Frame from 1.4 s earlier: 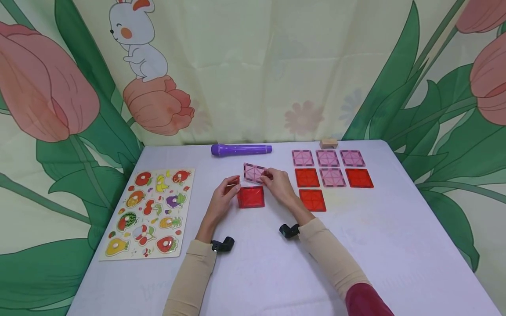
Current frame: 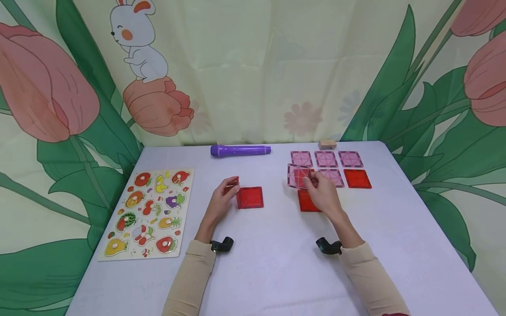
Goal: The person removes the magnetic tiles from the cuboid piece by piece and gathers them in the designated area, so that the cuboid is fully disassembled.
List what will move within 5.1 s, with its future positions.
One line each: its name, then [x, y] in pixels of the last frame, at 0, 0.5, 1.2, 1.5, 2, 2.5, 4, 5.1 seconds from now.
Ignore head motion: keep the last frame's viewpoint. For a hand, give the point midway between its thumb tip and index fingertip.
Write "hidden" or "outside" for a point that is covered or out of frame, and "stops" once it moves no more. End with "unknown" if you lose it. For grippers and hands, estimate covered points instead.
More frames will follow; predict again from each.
pink square magnetic tile: [299, 177] [318, 180] [341, 190] [345, 198] [343, 202] stops
right hand: [308, 179] [330, 180] [355, 187] [359, 194] [356, 199] [350, 202] [307, 178] [259, 195]

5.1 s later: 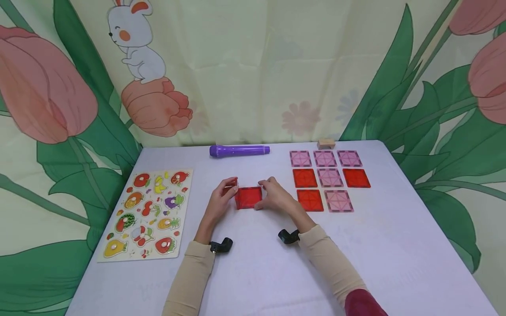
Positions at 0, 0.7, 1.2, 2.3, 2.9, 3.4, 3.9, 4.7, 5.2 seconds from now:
red square magnetic tile: [249, 197] [252, 197] [253, 195] [272, 185] [315, 179] [349, 183] [372, 195] [370, 201] [368, 200]
red square magnetic tile: [236, 186] [235, 193] [233, 195] [247, 202] [272, 211] [289, 222] [300, 227] [313, 230] [315, 230]
left hand: [239, 183] [237, 182] [231, 186] [241, 195] [265, 207] [283, 218] [294, 223] [306, 227] [308, 228]
right hand: [258, 195] [259, 197] [259, 194] [283, 181] [328, 177] [365, 181] [388, 193] [386, 201] [380, 201]

